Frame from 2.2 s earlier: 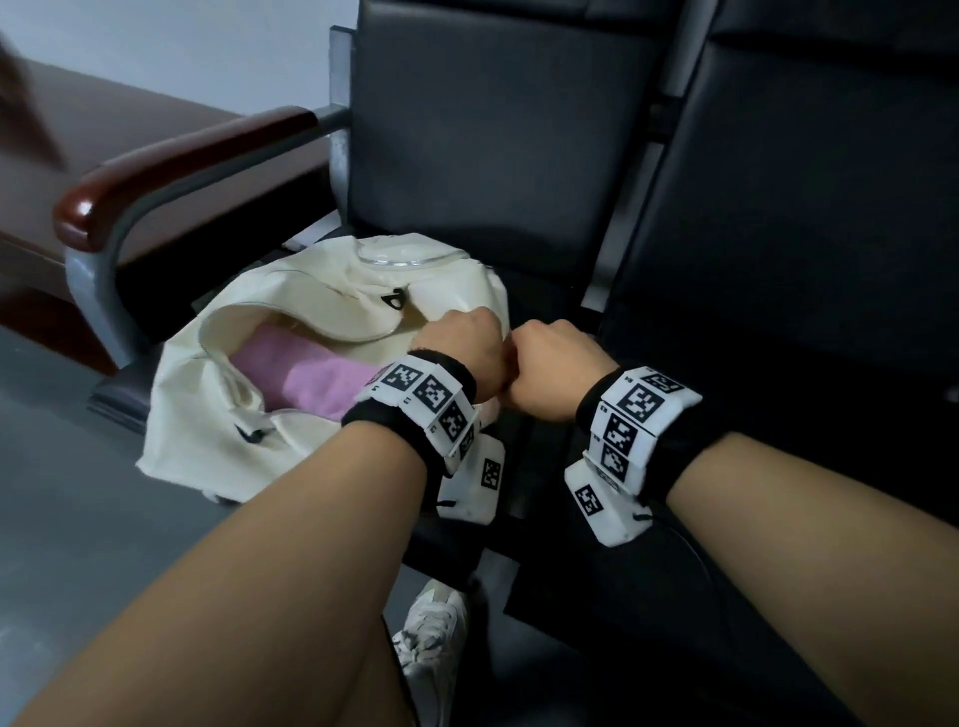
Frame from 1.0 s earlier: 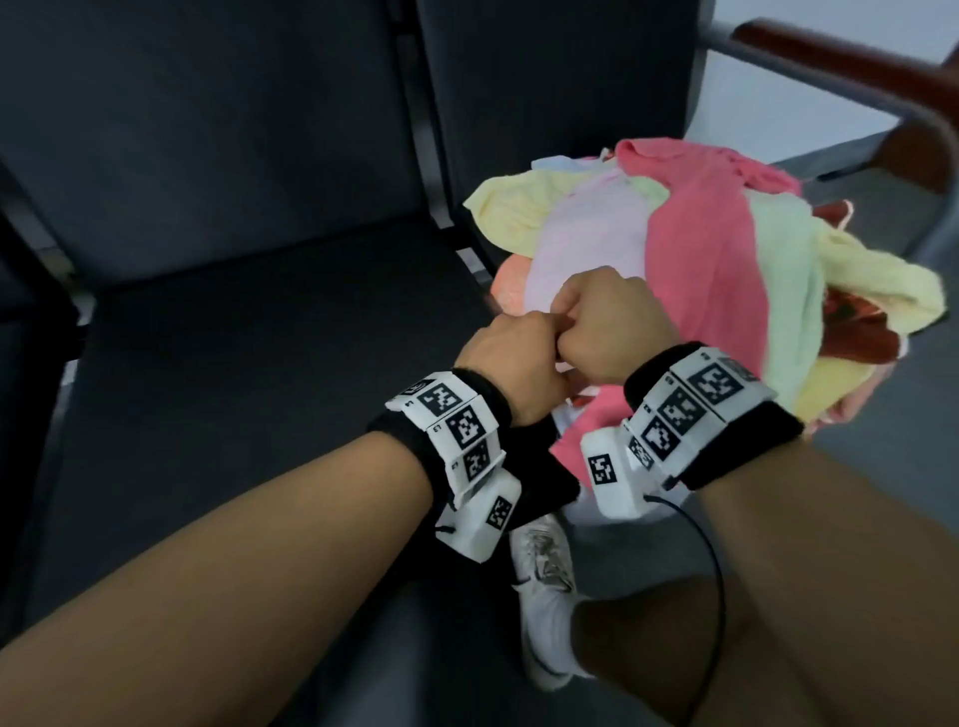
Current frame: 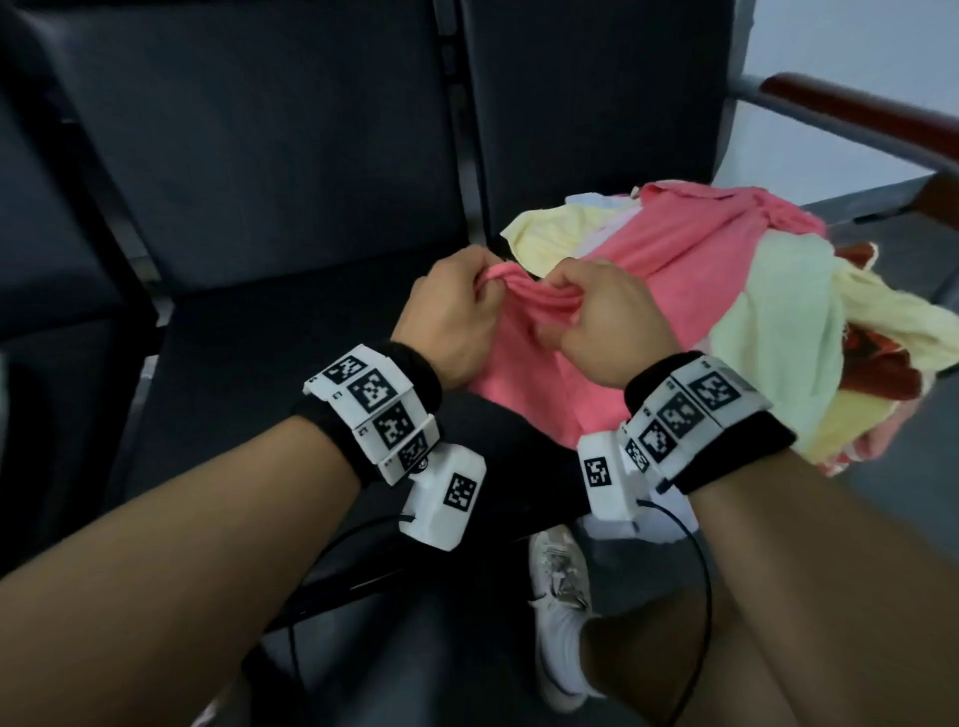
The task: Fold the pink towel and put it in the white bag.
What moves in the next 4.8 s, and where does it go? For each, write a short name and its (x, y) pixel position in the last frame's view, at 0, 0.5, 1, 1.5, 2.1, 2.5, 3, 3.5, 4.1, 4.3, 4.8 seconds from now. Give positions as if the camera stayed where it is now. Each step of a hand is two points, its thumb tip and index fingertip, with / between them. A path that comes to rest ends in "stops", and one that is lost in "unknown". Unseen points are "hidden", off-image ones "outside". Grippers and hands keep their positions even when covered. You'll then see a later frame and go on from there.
pink towel: (659, 270) (512, 301) (316, 403) (305, 394) (300, 403) (309, 369) (306, 395) (332, 341) (296, 315) (317, 356) (324, 358)
left hand: (496, 275)/(515, 283) (323, 334)/(304, 341) (199, 308)/(209, 307) (183, 307)/(178, 316) (191, 299)/(190, 313) (242, 359)/(215, 382) (204, 293)/(215, 328) (256, 339)/(251, 356) (24, 277)/(47, 282) (141, 298)/(149, 323) (144, 317)/(153, 352)
right hand: (533, 326)/(539, 301) (305, 271)/(307, 270) (203, 334)/(170, 293) (206, 322)/(208, 314) (203, 348)/(205, 338) (216, 246)/(233, 263) (199, 347)/(216, 339) (223, 266)/(242, 271) (297, 234)/(294, 257) (279, 254)/(294, 260) (321, 237)/(331, 262)

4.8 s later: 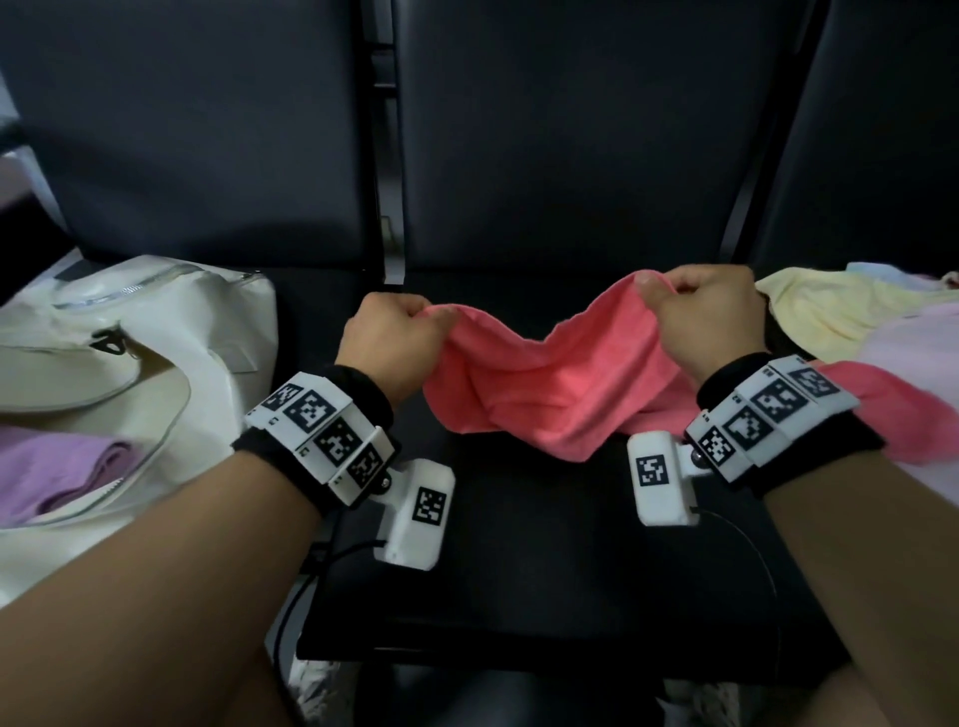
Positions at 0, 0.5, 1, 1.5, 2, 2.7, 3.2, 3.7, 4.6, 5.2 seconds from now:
pink towel: (569, 382) (573, 380) (570, 413) (562, 415) (564, 419) (556, 427) (568, 404) (583, 389) (606, 368) (677, 354)
left hand: (449, 304)/(446, 340) (487, 306)/(476, 350) (537, 356)/(530, 344) (532, 346)/(517, 314) (527, 342)/(515, 314) (497, 343)/(504, 326) (541, 359)/(542, 356) (523, 316)/(506, 336) (504, 296)/(492, 300) (548, 231)/(553, 249)
right hand: (643, 266)/(639, 294) (610, 282)/(610, 309) (539, 330)/(553, 310) (525, 331)/(517, 328) (528, 334)/(537, 311) (518, 377)/(524, 326) (552, 330)/(547, 297) (600, 322)/(599, 283) (673, 289)/(669, 260) (832, 225)/(821, 227)

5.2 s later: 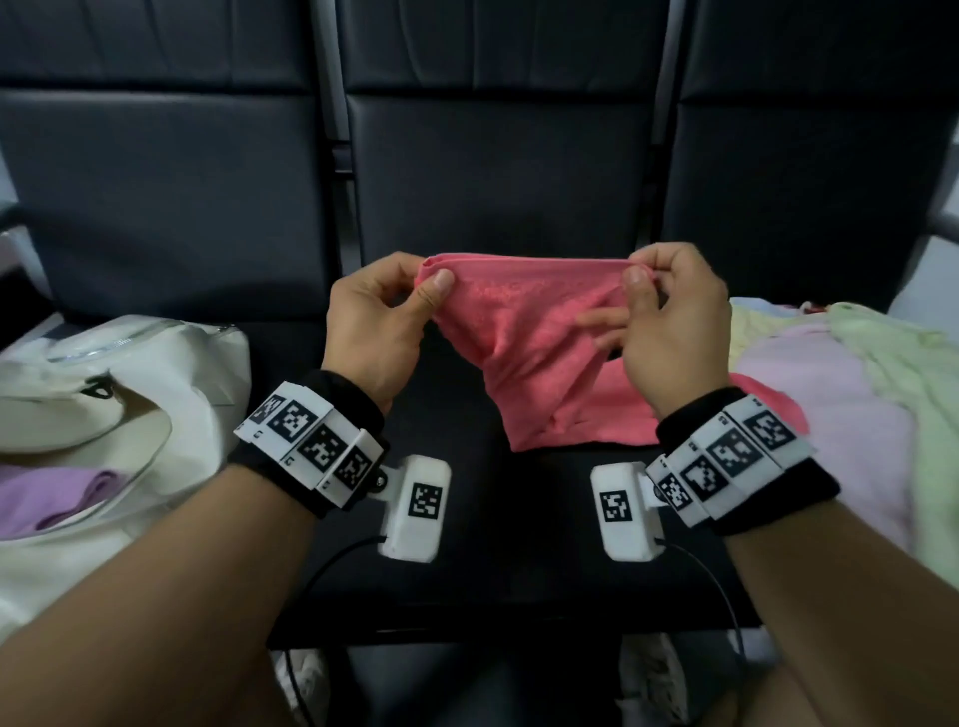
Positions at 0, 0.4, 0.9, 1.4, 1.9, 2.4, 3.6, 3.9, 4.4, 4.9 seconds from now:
pink towel: (547, 357) (593, 276) hidden hidden hidden (542, 424) (499, 285) (494, 315) (503, 394) (504, 411)
left hand: (449, 277)/(452, 288) (396, 1)/(399, 31) unknown
right hand: (636, 265)/(627, 267) outside unknown

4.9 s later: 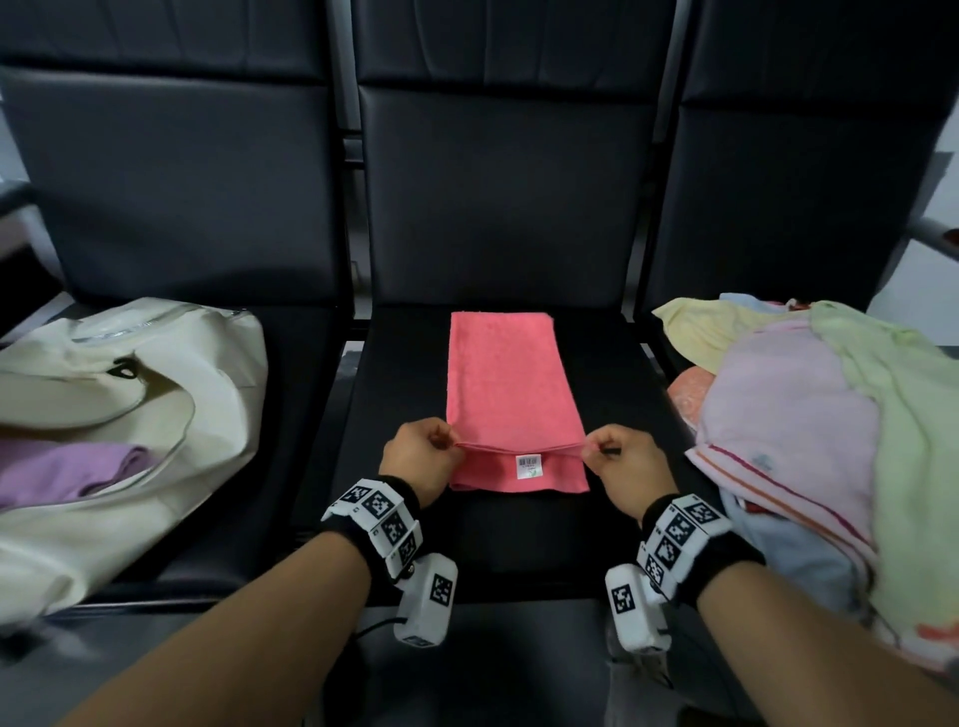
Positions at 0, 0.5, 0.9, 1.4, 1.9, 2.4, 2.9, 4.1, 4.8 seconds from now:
pink towel: (511, 397) (514, 415) (514, 419) (511, 423) (508, 424) (507, 421) (512, 428) (507, 425) (509, 445)
left hand: (460, 451)/(461, 451) (452, 453)/(454, 464) (446, 458)/(449, 471) (435, 456)/(447, 472) (457, 488)/(446, 472) (527, 511)/(524, 515) (509, 496)/(489, 473) (451, 494)/(471, 482) (445, 517)/(456, 526)
right hand: (586, 452)/(582, 452) (579, 477)/(581, 483) (563, 492)/(576, 497) (566, 496)/(571, 492) (554, 502)/(550, 495) (555, 477)/(560, 480) (570, 526)/(571, 536) (524, 495)/(555, 491) (579, 534)/(560, 527)

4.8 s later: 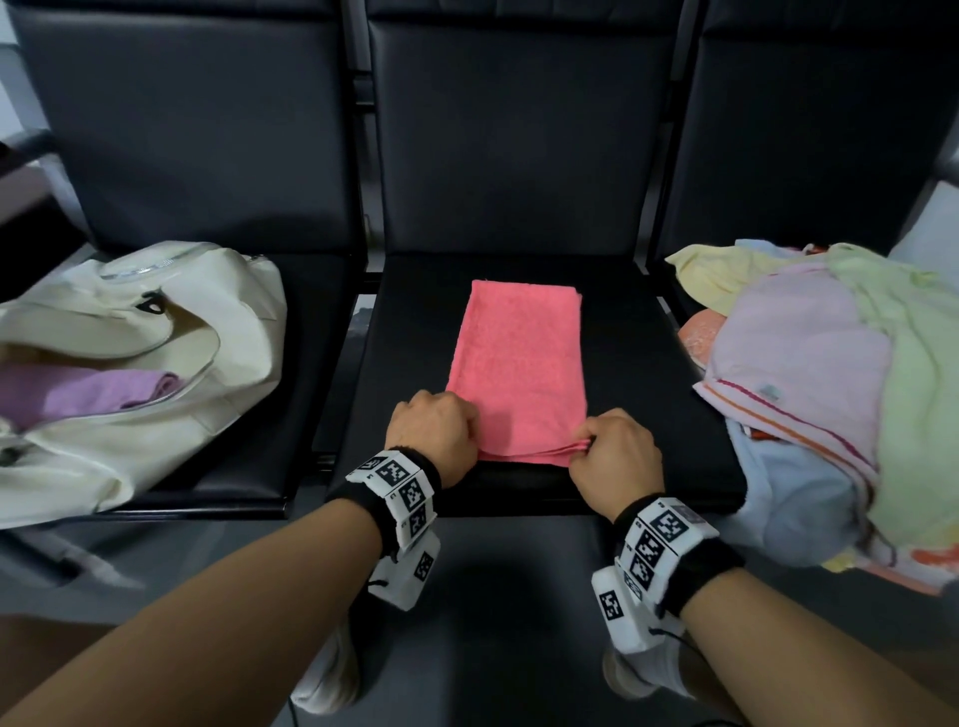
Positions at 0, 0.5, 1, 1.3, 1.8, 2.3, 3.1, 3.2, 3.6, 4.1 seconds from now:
pink towel: (520, 372) (520, 372) (515, 386) (515, 386) (517, 386) (517, 393) (514, 391) (515, 387) stops
left hand: (459, 438)/(470, 445) (466, 453)/(477, 426) (449, 473)/(474, 442) (451, 451)/(464, 446) (462, 440)/(475, 437) (449, 461)/(466, 463) (477, 429)/(467, 429) (476, 412)/(468, 415) (486, 375)/(476, 389) (465, 394)/(452, 421)
right hand: (586, 454)/(569, 449) (570, 475)/(571, 459) (571, 489)/(556, 454) (583, 462)/(575, 454) (569, 467)/(581, 459) (535, 459)/(571, 456) (567, 428)/(575, 394) (563, 426)/(556, 408) (528, 477)/(548, 374) (530, 444)/(553, 366)

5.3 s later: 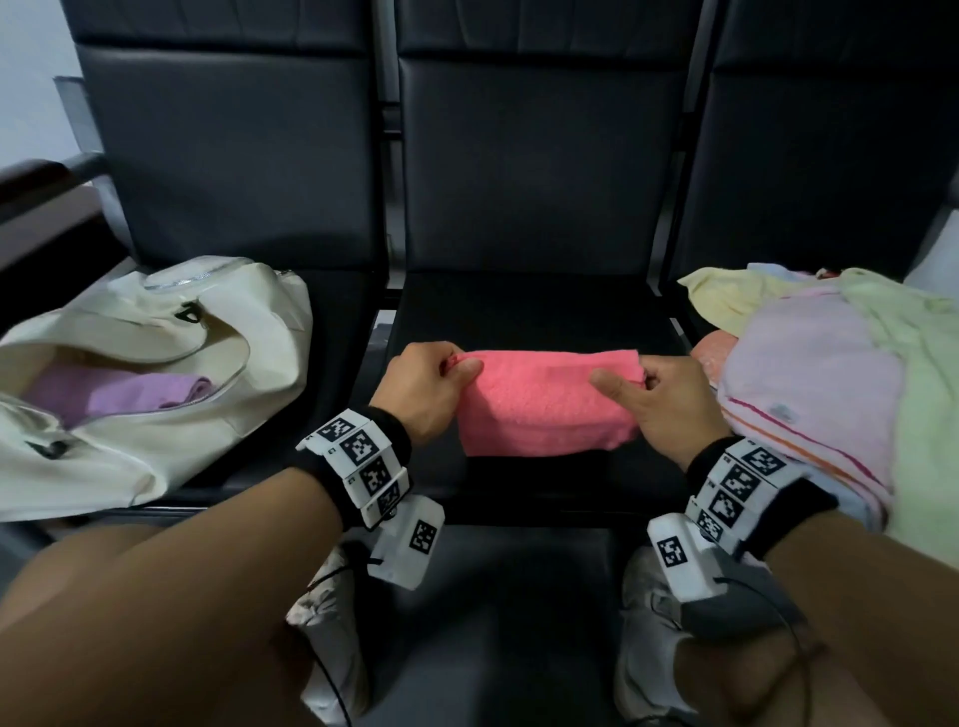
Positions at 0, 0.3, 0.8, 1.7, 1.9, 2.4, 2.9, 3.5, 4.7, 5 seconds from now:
pink towel: (544, 400) (539, 393) (539, 399) (539, 396) (541, 389) (534, 387) (533, 388) (526, 404) (512, 421) (509, 412)
left hand: (475, 355)/(466, 382) (473, 332)/(464, 362) (508, 364)/(488, 361) (509, 372)/(494, 339) (539, 428)/(530, 400) (505, 402)/(507, 408) (502, 402)/(487, 386) (487, 382)/(463, 374) (497, 425)/(502, 396) (475, 419)/(496, 387)
right hand: (593, 375)/(620, 406) (587, 343)/(612, 386) (578, 355)/(579, 358) (566, 365)/(586, 348) (552, 406)/(559, 389) (563, 438)/(554, 414) (563, 389)/(576, 394) (555, 381)/(579, 371) (517, 445)/(510, 395) (535, 431)/(517, 395)

